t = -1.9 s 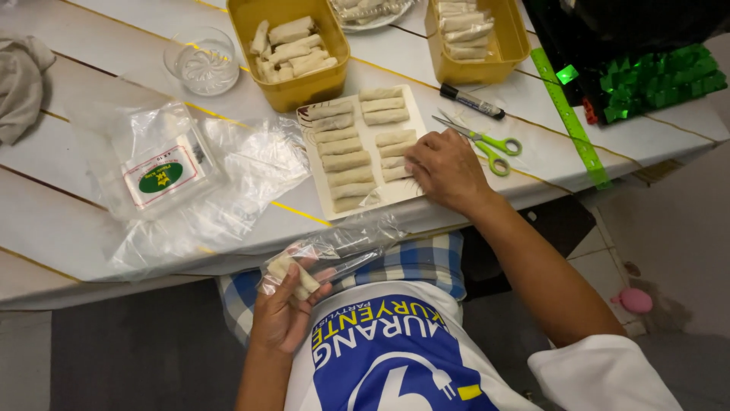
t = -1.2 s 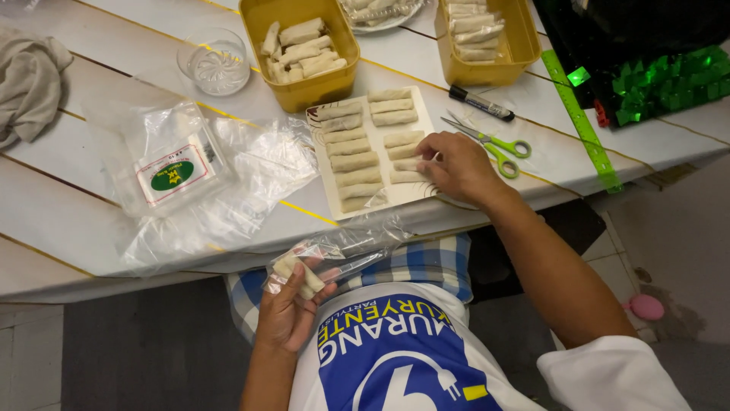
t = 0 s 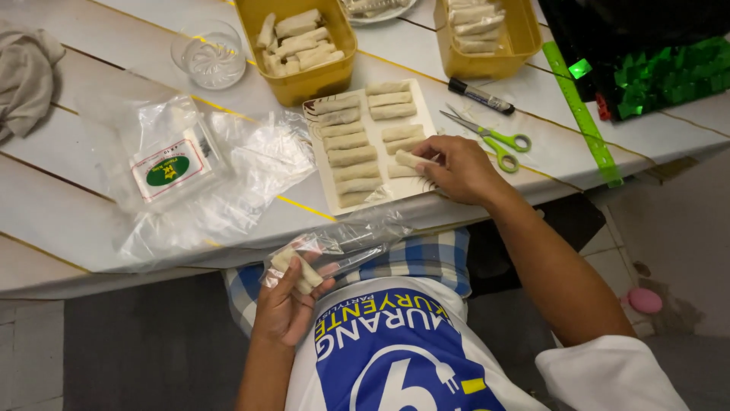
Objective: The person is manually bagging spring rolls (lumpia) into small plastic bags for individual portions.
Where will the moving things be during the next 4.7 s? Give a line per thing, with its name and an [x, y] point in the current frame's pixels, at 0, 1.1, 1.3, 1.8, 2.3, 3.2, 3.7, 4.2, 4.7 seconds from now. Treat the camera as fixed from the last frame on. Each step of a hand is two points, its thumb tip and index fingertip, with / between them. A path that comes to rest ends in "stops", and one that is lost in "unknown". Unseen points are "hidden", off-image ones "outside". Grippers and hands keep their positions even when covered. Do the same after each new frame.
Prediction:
clear plastic bag with spring rolls: [325, 253] [336, 264] [336, 269] [335, 274] [336, 275] [330, 267] [330, 268] [328, 268] [336, 256]
pale spring roll: [414, 162] [388, 238] [386, 252] [387, 263] [385, 266] [371, 255] [375, 252] [383, 247] [361, 221]
left hand: [298, 261]/[301, 246] [301, 267]/[309, 247] [303, 272]/[313, 252] [300, 270]/[313, 255] [303, 271]/[318, 253] [297, 271]/[317, 251] [299, 272]/[320, 256] [296, 274]/[318, 258] [323, 253]/[343, 242]
right hand: [420, 166]/[413, 159] [404, 246]/[396, 236] [400, 259]/[389, 249] [396, 271]/[385, 260] [399, 266]/[385, 258] [392, 268]/[382, 221] [398, 278]/[383, 247] [405, 261]/[386, 211] [374, 232]/[366, 226]

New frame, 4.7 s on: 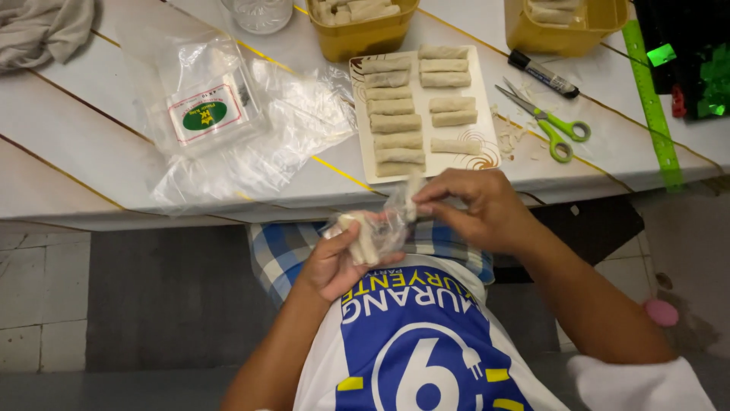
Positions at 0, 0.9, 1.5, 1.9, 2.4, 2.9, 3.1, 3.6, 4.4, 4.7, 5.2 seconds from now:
clear plastic bag with spring rolls: [374, 228] [324, 182] [316, 193] [325, 189] [324, 188] [321, 171] [328, 163] [331, 151] [336, 155] [327, 130] [335, 132]
pale spring roll: [412, 196] [349, 157] [360, 173] [367, 169] [353, 155] [348, 127] [370, 128] [378, 117] [376, 116] [370, 102] [373, 103]
left hand: [359, 223]/[380, 215] [292, 177]/[316, 175] [292, 181]/[317, 182] [309, 181]/[329, 183] [309, 182]/[327, 184] [294, 159]/[317, 159] [291, 149]/[313, 152] [293, 146]/[312, 140] [313, 155]/[325, 146] [318, 136]/[297, 109] [315, 87]/[311, 63]
right hand: [420, 209]/[413, 202] [353, 143]/[350, 131] [368, 156]/[363, 153] [377, 155]/[366, 155] [371, 149]/[363, 155] [379, 123]/[386, 129] [386, 109]/[390, 119] [393, 87]/[399, 94] [387, 68]/[394, 75] [374, 66]/[381, 67] [364, 75]/[370, 75]

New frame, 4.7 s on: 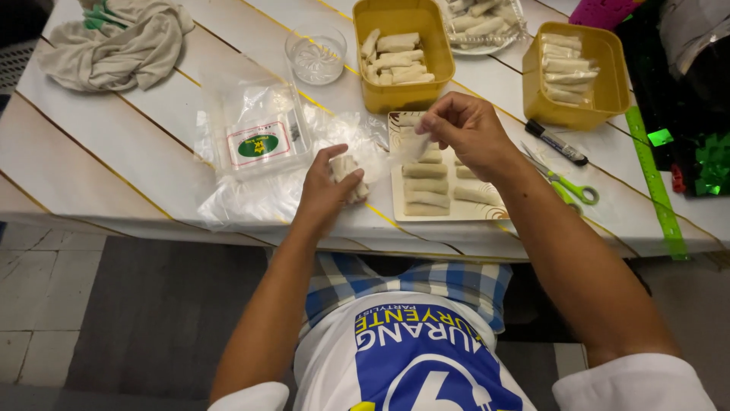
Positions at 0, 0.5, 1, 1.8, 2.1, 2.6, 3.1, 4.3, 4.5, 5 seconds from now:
clear plastic bag with spring rolls: [371, 167] [382, 168] [383, 174] [386, 173] [384, 175] [381, 173] [384, 174] [384, 179] [385, 180] [380, 163]
left hand: [361, 171]/[344, 147] [369, 130]/[368, 112] [415, 133]/[406, 131] [402, 128]/[409, 106] [408, 125]/[414, 108] [407, 121]/[412, 102] [411, 122]/[421, 106] [411, 130]/[422, 111] [412, 132]/[423, 114] [380, 131]/[370, 112]
right hand: [420, 119]/[425, 121] [414, 125]/[418, 126] [408, 159]/[410, 156] [420, 175]/[418, 171] [413, 181]/[416, 178] [427, 161]/[424, 163] [418, 162]/[423, 143] [401, 167]/[403, 155] [408, 167]/[409, 161] [381, 155]/[379, 145]

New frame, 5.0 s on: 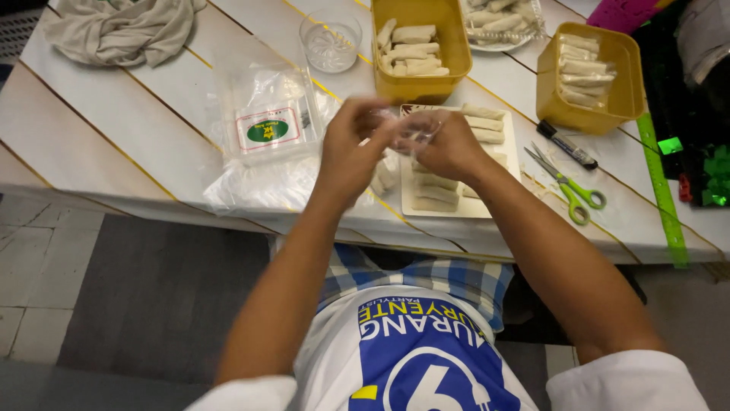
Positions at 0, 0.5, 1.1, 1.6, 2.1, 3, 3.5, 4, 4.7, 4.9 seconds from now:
clear plastic bag with spring rolls: [394, 154] [384, 165] [391, 183] [397, 186] [397, 193] [393, 203] [395, 205] [396, 206] [403, 215] [403, 216]
pale spring roll: hidden [385, 140] [403, 175] [395, 181] [391, 196] [386, 209] [392, 210] [396, 212] [405, 223] [400, 225]
left hand: [398, 120]/[389, 101] [342, 162]/[373, 169] [368, 203]/[363, 168] [368, 203]/[376, 181] [355, 203]/[364, 168] [352, 210]/[374, 183] [361, 206]/[377, 183] [362, 209]/[374, 185] [387, 227]/[398, 199] [378, 223]/[388, 195]
right hand: [395, 147]/[392, 136] [393, 162]/[393, 147] [428, 173]/[420, 164] [420, 181]/[412, 162] [461, 126]/[409, 170] [411, 190]/[400, 173] [427, 179]/[400, 168] [438, 186]/[434, 199] [423, 193]/[420, 187] [430, 195]/[423, 195]

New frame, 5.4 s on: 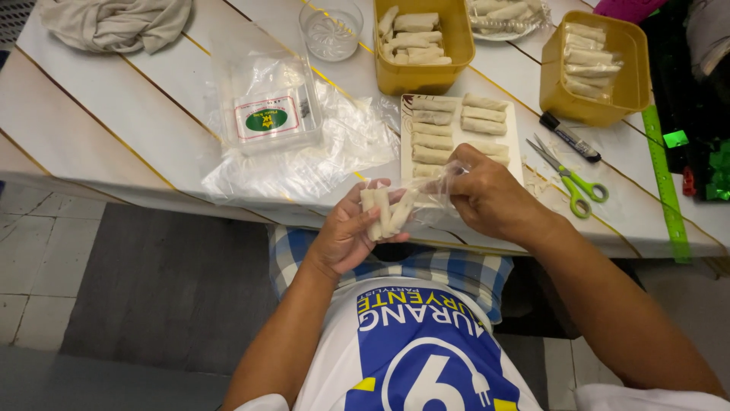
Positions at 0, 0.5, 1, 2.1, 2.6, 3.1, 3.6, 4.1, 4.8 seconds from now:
clear plastic bag with spring rolls: [405, 205] [408, 201] [400, 211] [396, 208] [397, 207] [385, 199] [364, 198] [376, 197] [380, 203]
pale spring roll: [401, 211] [404, 210] [396, 215] [389, 218] [386, 218] [373, 210] [362, 205] [368, 204] [364, 212]
left hand: [378, 210]/[384, 180] [392, 221]/[393, 180] [393, 225]/[395, 182] [370, 209]/[383, 193] [364, 201]/[378, 191] [377, 215]/[365, 181] [364, 211]/[362, 183] [367, 203]/[368, 183] [362, 208]/[364, 190]
right hand: [448, 187]/[444, 200] [432, 185]/[447, 198] [432, 205]/[429, 209] [435, 181]/[416, 187] [439, 172]/[415, 175] [453, 160]/[429, 159] [486, 138]/[467, 133] [495, 199]/[497, 183] [496, 192]/[500, 180]

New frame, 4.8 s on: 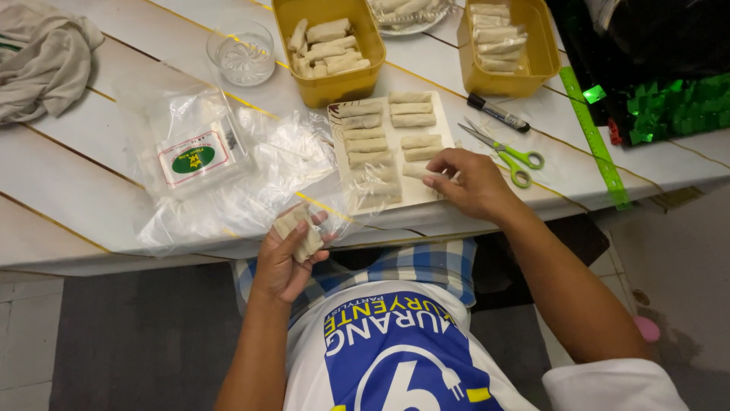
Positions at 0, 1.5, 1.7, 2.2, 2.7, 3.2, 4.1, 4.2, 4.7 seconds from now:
clear plastic bag with spring rolls: [322, 215] [314, 234] [312, 234] [310, 235] [305, 222] [302, 216] [299, 225] [297, 227] [305, 236]
pale spring roll: [307, 227] [303, 243] [302, 242] [304, 242] [298, 236] stops
pale spring roll: [422, 171] [356, 199] [355, 198] [357, 204] [335, 182] [327, 175] [321, 193] [318, 194] [332, 220]
left hand: [303, 224]/[304, 206] [288, 236]/[304, 219] [290, 235]/[305, 217] [290, 236]/[302, 217] [279, 231]/[294, 210] [283, 227]/[296, 212] [276, 232]/[297, 208] [269, 236]/[294, 207] [277, 237]/[291, 209]
right hand: [429, 181]/[431, 168] [371, 197]/[373, 195] [363, 192]/[366, 194] [349, 221]/[361, 201] [347, 169]/[344, 170] [342, 142]/[342, 150] [330, 159]/[334, 167] [326, 166]/[328, 173] [351, 183]/[355, 169]

